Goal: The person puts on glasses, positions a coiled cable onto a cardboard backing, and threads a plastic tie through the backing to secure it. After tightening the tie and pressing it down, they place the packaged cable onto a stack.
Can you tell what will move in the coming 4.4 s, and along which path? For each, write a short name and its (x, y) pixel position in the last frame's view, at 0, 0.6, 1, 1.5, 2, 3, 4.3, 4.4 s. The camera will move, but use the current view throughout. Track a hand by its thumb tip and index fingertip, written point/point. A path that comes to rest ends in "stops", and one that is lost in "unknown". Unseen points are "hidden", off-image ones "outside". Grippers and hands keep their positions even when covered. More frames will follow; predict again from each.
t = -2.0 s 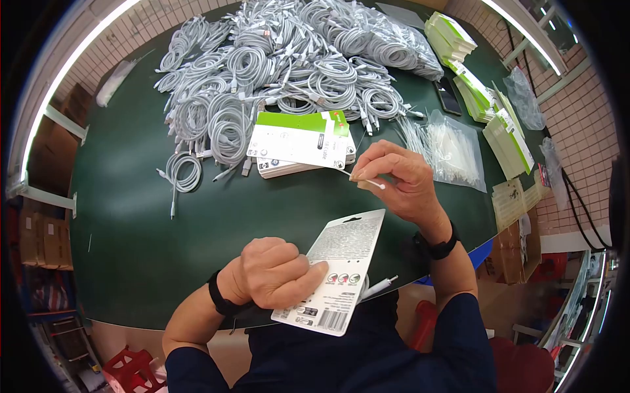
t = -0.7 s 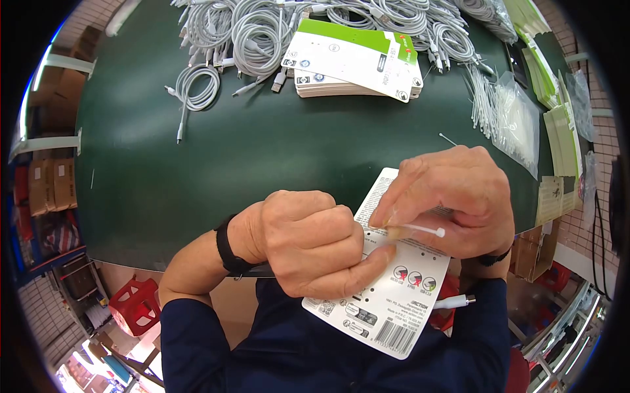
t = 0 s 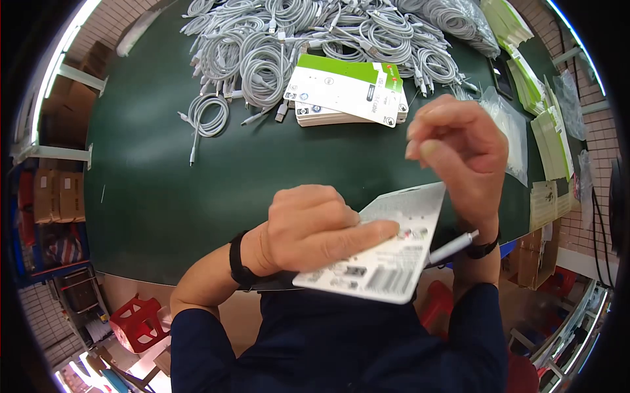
green and white cardboard backing card: (379, 244) (368, 90) (365, 90) (366, 99) (371, 98) (345, 71) (367, 91) (364, 89)
coiled white USB cable: (445, 251) (364, 95) (362, 96) (369, 103) (380, 107) (353, 79) (372, 94) (369, 91)
white plastic zip tie: (371, 190) (354, 152) (360, 174) (374, 178) (370, 170) (354, 166) (386, 100) (382, 100)
left hand: (359, 240)/(380, 216) (351, 98)/(335, 73) (352, 105)/(339, 82) (357, 115)/(344, 86) (359, 111)/(355, 90) (332, 91)/(310, 58) (353, 107)/(352, 82) (352, 104)/(348, 81)
right hand: (418, 155)/(423, 129) (381, 168)/(370, 150) (370, 192)/(365, 179) (375, 157)/(375, 144) (373, 152)/(374, 145) (346, 160)/(355, 154) (384, 126)/(385, 104) (387, 127)/(382, 100)

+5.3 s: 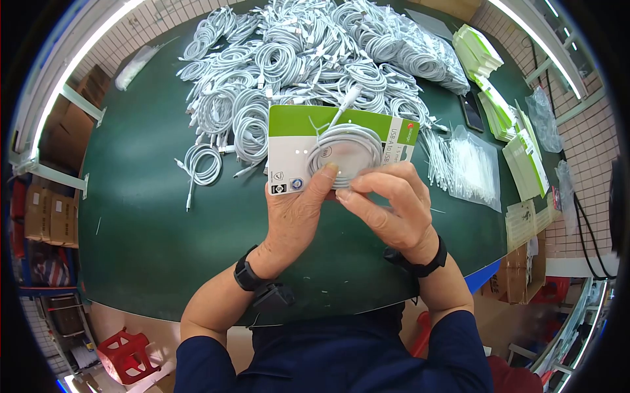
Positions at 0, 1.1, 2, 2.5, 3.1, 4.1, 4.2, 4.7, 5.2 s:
green and white cardboard backing card: (341, 150) (340, 147) (339, 148) (338, 148) (345, 153) (363, 170) (367, 173) (373, 188) (369, 183)
coiled white USB cable: (345, 155) (346, 156) (345, 156) (343, 155) (349, 158) (365, 177) (369, 182) (375, 198) (371, 191)
white plastic zip tie: (340, 193) (348, 200) (345, 201) (343, 201) (342, 198) (349, 211) (350, 212) (356, 209) (357, 196)
left hand: (328, 166)/(323, 144) (329, 167)/(328, 144) (329, 167)/(327, 147) (330, 166)/(327, 149) (331, 171)/(335, 158) (347, 186)/(345, 158) (350, 189)/(348, 160) (357, 202)/(358, 168) (349, 190)/(353, 164)
right hand: (355, 203)/(346, 191) (353, 201)/(359, 199) (350, 197)/(353, 196) (351, 195)/(353, 196) (350, 192)/(351, 185) (388, 199)/(378, 179) (386, 203)/(380, 181) (380, 199)/(372, 167) (361, 164)/(347, 159)

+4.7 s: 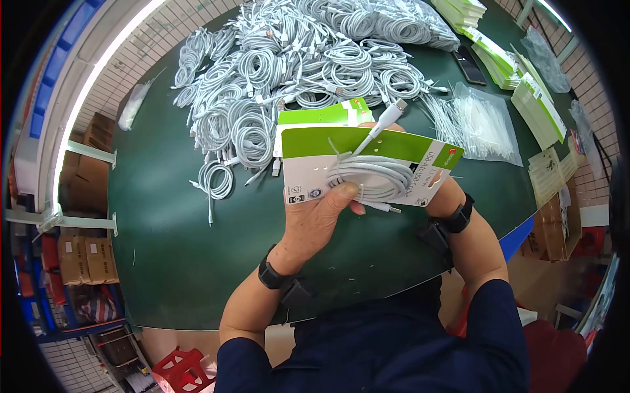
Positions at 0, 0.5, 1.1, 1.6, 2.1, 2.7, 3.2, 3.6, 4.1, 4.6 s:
green and white cardboard backing card: (366, 169) (366, 164) (368, 191) (352, 195) (326, 156) (328, 199) (337, 205) (334, 197) (332, 190) (329, 190)
coiled white USB cable: (370, 179) (369, 172) (364, 203) (345, 210) (324, 162) (326, 206) (337, 207) (335, 203) (334, 195) (330, 196)
white plastic zip tie: (360, 193) (359, 180) (357, 164) (356, 180) hidden hidden hidden (322, 182) (324, 176) (323, 175)
left hand: (353, 187)/(347, 153) (346, 176)/(347, 148) (360, 201)/(357, 194) (335, 181)/(333, 189) (319, 177)/(317, 157) (315, 205)/(313, 175) (327, 206)/(327, 185) (323, 204)/(321, 195) (319, 199)/(319, 192) (314, 200)/(315, 194)
right hand: (382, 177)/(368, 146) (356, 147)/(343, 144) (353, 145)/(359, 150) (355, 161)/(357, 164) (359, 144)/(357, 133) (340, 183)/(331, 169) (348, 199)/(352, 185) stops

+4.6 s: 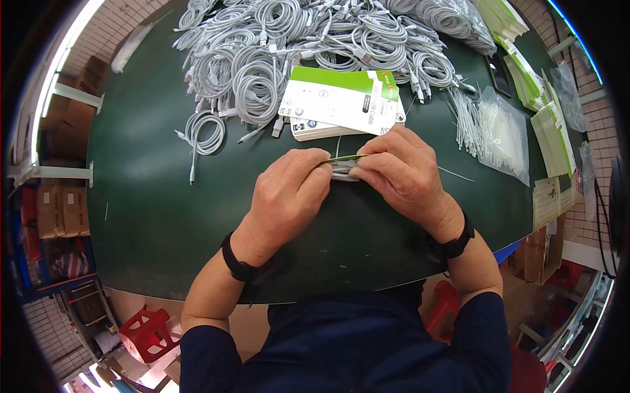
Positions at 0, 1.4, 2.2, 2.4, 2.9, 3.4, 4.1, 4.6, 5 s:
green and white cardboard backing card: (343, 165) (363, 182) (388, 203) (388, 202) (387, 197) (392, 202) stops
coiled white USB cable: (343, 172) (356, 189) (385, 208) (385, 207) (384, 203) (388, 208) stops
white plastic zip tie: (339, 146) (355, 163) (380, 176) (380, 175) (378, 172) (381, 184) hidden hidden hidden
white plastic zip tie: (454, 174) (430, 165) (399, 156) (390, 140) (388, 138) (383, 154) (377, 157) (374, 172) (375, 191)
left hand: (321, 173)/(327, 166) (328, 185)/(334, 181) (358, 206)/(365, 203) (361, 204)/(366, 202) (360, 201)/(363, 198) (363, 205)/(372, 200) stops
right hand: (359, 174)/(371, 166) (441, 177)/(444, 175) (404, 134)/(401, 143) (394, 124)/(393, 135) (390, 131)/(387, 141) (388, 147)/(388, 149) (380, 157)/(380, 156) (378, 170)/(377, 168) (383, 164)/(379, 172)

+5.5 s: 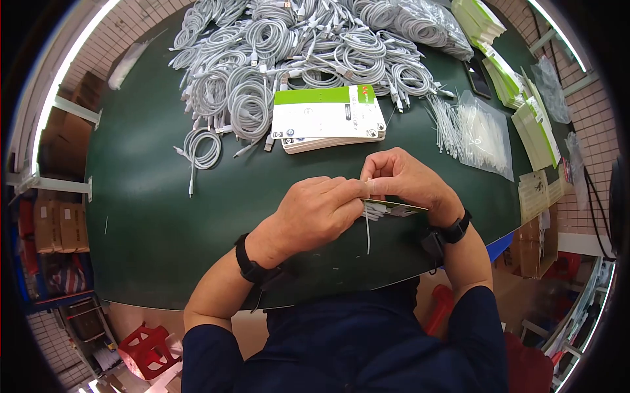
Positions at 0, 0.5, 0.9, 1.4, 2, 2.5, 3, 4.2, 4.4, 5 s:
green and white cardboard backing card: (372, 206) (370, 211) (352, 203) (348, 204) (349, 208) (349, 210) (342, 209) (341, 204) stops
coiled white USB cable: (372, 211) (368, 217) (351, 207) (348, 202) (348, 206) (348, 207) (342, 207) (337, 203) stops
white plastic zip tie: (367, 224) (366, 194) (356, 169) (352, 161) (348, 173) (338, 165) (328, 159) (342, 207) (338, 191) (339, 189)
left hand: (348, 209)/(349, 209) (346, 209)/(349, 209) (336, 196)/(335, 184) (335, 193)/(335, 182) (334, 193)/(333, 186) (329, 195)/(332, 185) (321, 196)/(330, 182) (336, 188)/(328, 180) (327, 189)/(327, 181) (321, 190)/(323, 180)
right hand: (363, 189)/(363, 189) (362, 195)/(354, 193) (374, 183)/(375, 162) (357, 192)/(358, 180) (349, 180)/(353, 174) (338, 171)/(347, 170) (327, 163)/(336, 161) (346, 206)/(331, 199) (347, 206)/(334, 199) (346, 200)/(335, 196)

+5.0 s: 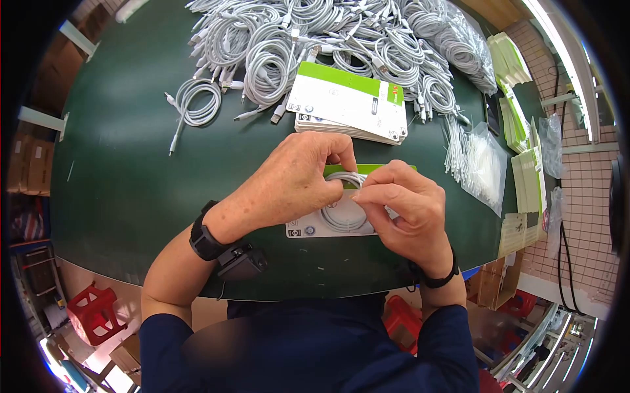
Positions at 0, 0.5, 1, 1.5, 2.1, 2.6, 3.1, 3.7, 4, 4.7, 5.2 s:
green and white cardboard backing card: (349, 201) (346, 202) (346, 202) (346, 202) (351, 200) (367, 203) (371, 207) (368, 213) (365, 218) (344, 152) (350, 155)
coiled white USB cable: (345, 201) (342, 202) (342, 202) (343, 202) (346, 200) (356, 207) (359, 209) (362, 214) (365, 219) (338, 163) (347, 160)
white plastic zip tie: (360, 187) (358, 189) (361, 186) (355, 186) (348, 183) (345, 180) (349, 185) (367, 175) (365, 179) hidden hidden
left hand: (336, 182)/(340, 171) (328, 181)/(336, 171) (328, 181)/(335, 170) (330, 181)/(336, 169) (332, 181)/(338, 173) (332, 186)/(348, 175) (336, 189)/(350, 178) (338, 204)/(378, 190) (352, 223)/(377, 205) (320, 155)/(338, 131) (335, 160)/(350, 137)
right hand: (363, 200)/(358, 194) (358, 203)/(370, 212) (357, 196)/(381, 207) (354, 198)/(370, 205) (355, 206)/(358, 202) (381, 169)/(379, 151) (361, 210)/(365, 185) (375, 175)/(380, 174) (373, 179)/(377, 177) (395, 158)/(407, 145) (354, 172)/(369, 170)

